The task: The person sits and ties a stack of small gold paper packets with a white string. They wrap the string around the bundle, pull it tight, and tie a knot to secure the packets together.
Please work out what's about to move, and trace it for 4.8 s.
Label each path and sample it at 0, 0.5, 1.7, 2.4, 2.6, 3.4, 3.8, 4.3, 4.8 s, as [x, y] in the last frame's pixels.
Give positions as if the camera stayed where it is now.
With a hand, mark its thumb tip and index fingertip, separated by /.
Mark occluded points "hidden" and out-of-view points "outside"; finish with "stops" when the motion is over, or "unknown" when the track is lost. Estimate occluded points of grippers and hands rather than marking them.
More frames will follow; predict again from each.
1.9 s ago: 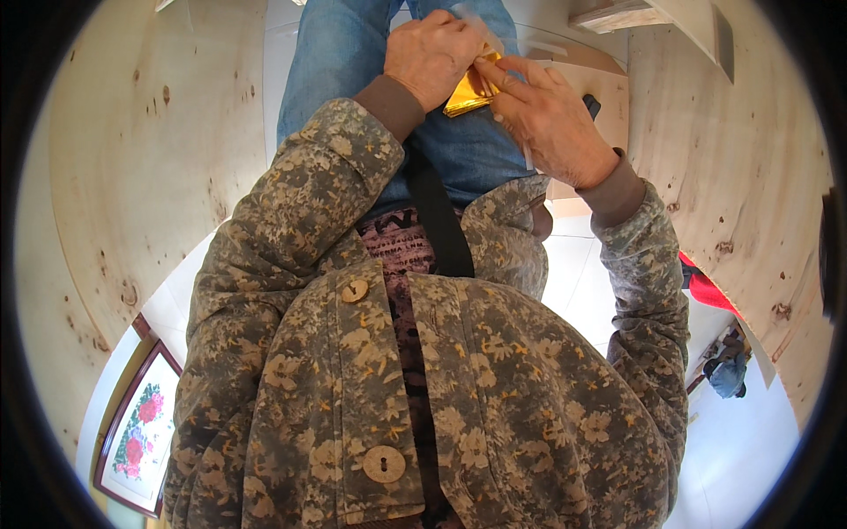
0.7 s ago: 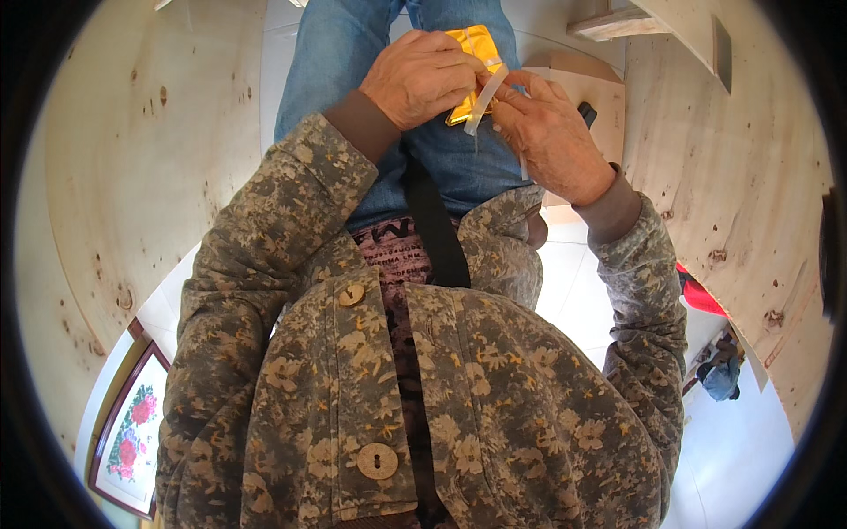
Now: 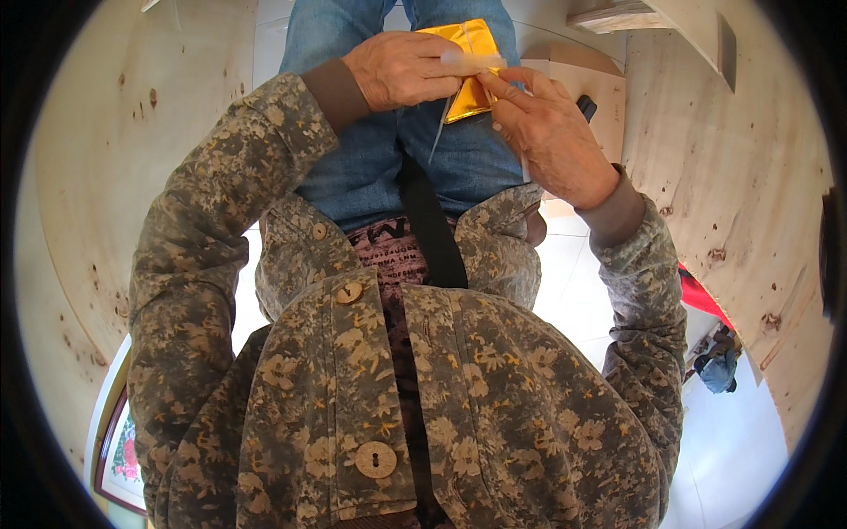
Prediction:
stack of gold paper packets: [467, 69] [466, 70] [475, 69] [474, 69] [474, 70] [476, 67] [477, 62] [482, 55] [478, 53]
white string: [474, 62] [474, 66] [487, 60] [492, 62] [491, 62] [490, 57] [487, 53] [489, 48] [484, 46]
left hand: [440, 79]/[462, 77] [437, 83]/[462, 81] [443, 81]/[465, 76] [442, 82]/[461, 75] [444, 83]/[459, 76] [457, 69]/[455, 68] [453, 63]/[452, 68] [451, 54]/[451, 56] [445, 49]/[448, 52]
right hand: [498, 121]/[493, 102] [501, 124]/[493, 102] [533, 70]/[517, 70] [531, 41]/[532, 70] [528, 42]/[526, 69] [540, 44]/[527, 60] [537, 42]/[523, 57] [540, 41]/[528, 57] [543, 47]/[531, 60]

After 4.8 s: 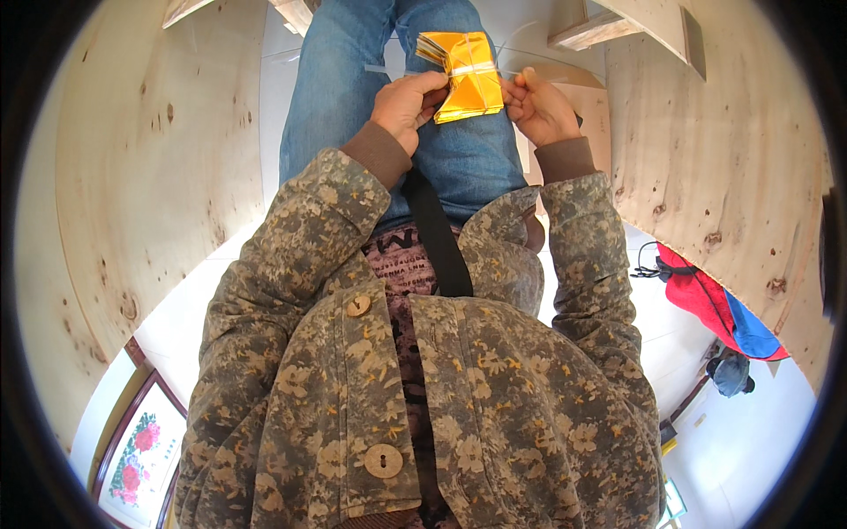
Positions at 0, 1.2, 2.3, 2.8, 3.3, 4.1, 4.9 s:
stack of gold paper packets: [467, 75] [474, 93] [464, 103] [464, 100] [478, 101] [478, 93] [474, 98]
white string: [472, 69] [490, 99] [468, 107] [462, 103] [467, 109] [471, 115] [475, 118]
left hand: [438, 72]/[441, 76] [466, 94]/[470, 89] [465, 83]/[458, 81] [459, 73]/[454, 71] [460, 93]/[460, 89] [476, 120]/[468, 101] [477, 116]/[471, 104]
right hand: [525, 66]/[516, 78] [601, 97]/[576, 120] [471, 167]/[491, 161] [460, 154]/[478, 151] [466, 146]/[477, 135] [483, 104]/[486, 115] [473, 78]/[478, 97]

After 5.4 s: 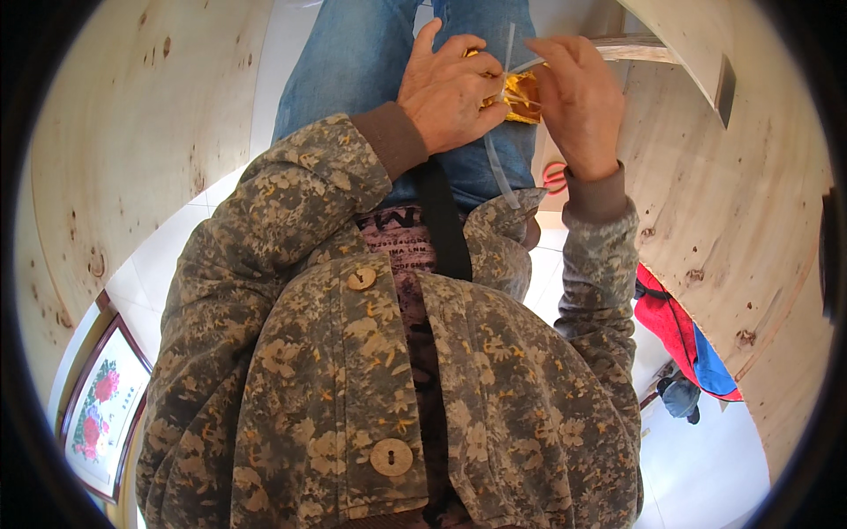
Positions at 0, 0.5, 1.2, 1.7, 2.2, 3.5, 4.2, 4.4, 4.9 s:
right hand: [537, 69]/[536, 44] [524, 82]/[515, 61] [530, 82]/[529, 73] [522, 73]/[520, 69] [519, 75]/[516, 71] [519, 89]/[520, 81] [514, 115]/[515, 103] [510, 113]/[518, 105] [509, 108]/[517, 105]

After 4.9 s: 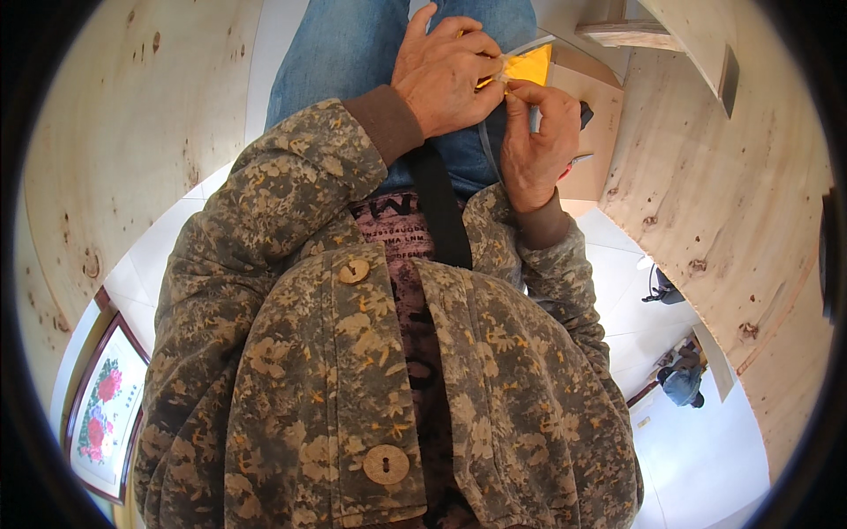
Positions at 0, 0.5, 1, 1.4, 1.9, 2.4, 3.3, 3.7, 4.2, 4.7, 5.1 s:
white string: [504, 77] [526, 47] [527, 47] [503, 73] [500, 87] [497, 84] [499, 79] [497, 79] [496, 81] [502, 86] [499, 88]
right hand: [510, 93]/[519, 90] [502, 94]/[510, 93] [486, 106]/[492, 101] [480, 111]/[488, 110] [538, 56]/[538, 60] [535, 54]/[536, 56] [522, 76]/[526, 71] [496, 88]/[514, 74] [503, 87]/[512, 79] [523, 79]/[518, 71] [526, 38]/[520, 31]

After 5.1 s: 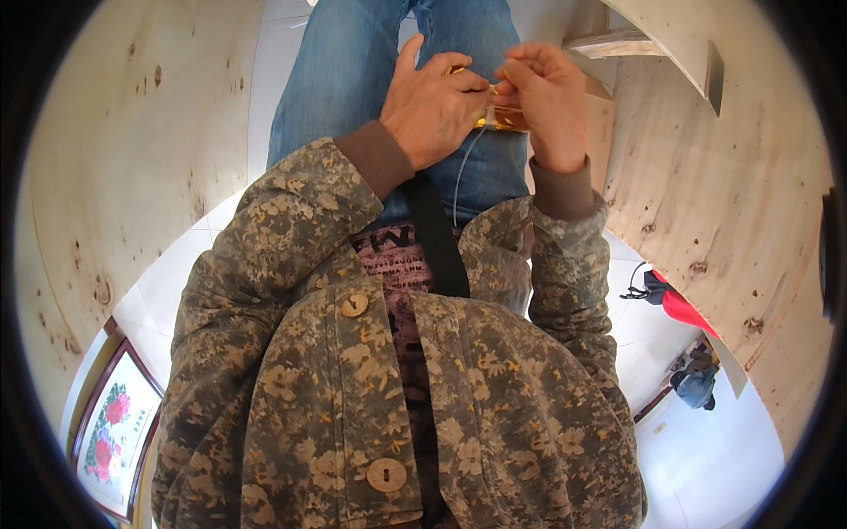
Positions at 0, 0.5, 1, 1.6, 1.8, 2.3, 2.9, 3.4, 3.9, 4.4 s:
stack of gold paper packets: [495, 107] [485, 100] [482, 98] [481, 103] [482, 102] [484, 96] [474, 94] [476, 98] stops
white string: [488, 114] [483, 124] [485, 122] [487, 122] [489, 121] [483, 121] [486, 93] [486, 106] [491, 95] [494, 98]
left hand: [477, 107]/[485, 96] [480, 113]/[486, 101] [481, 98]/[481, 98] [492, 90]/[484, 91] [492, 90]/[486, 93] [488, 87]/[484, 90] [481, 65]/[476, 64] [499, 69]/[496, 67] [489, 45]/[496, 39] [490, 69]/[495, 64]
right hand: [511, 62]/[504, 55] [495, 56]/[491, 48] [488, 53]/[485, 47] [488, 50]/[486, 44] [499, 48]/[501, 42] [498, 88]/[503, 83] [494, 77]/[495, 79] [493, 76]/[497, 75] [503, 73]/[498, 74] [505, 76]/[502, 73]

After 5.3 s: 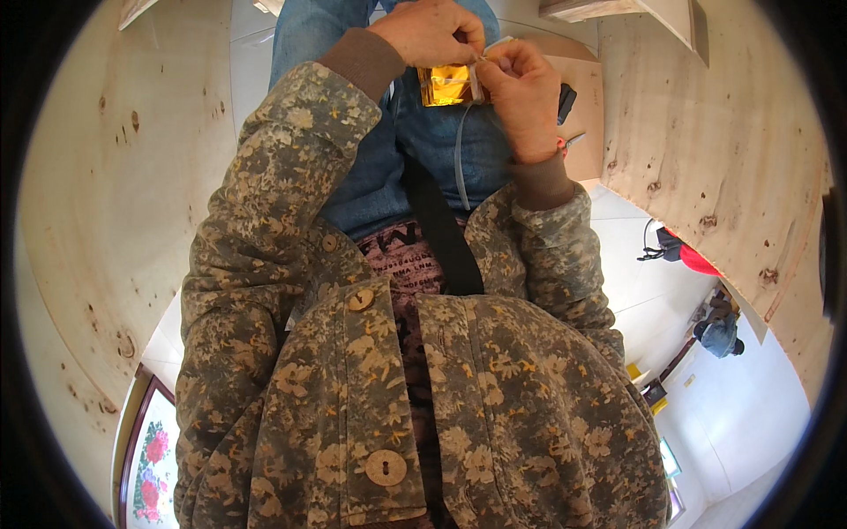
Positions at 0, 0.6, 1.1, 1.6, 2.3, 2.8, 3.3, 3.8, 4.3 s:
left hand: [465, 54]/[460, 51] [469, 62]/[462, 54] [463, 53]/[463, 47] [473, 54]/[467, 45] [478, 59]/[473, 49] [474, 52]/[468, 42] [476, 53]/[470, 41] [475, 49]/[466, 40] [474, 35]/[466, 34]

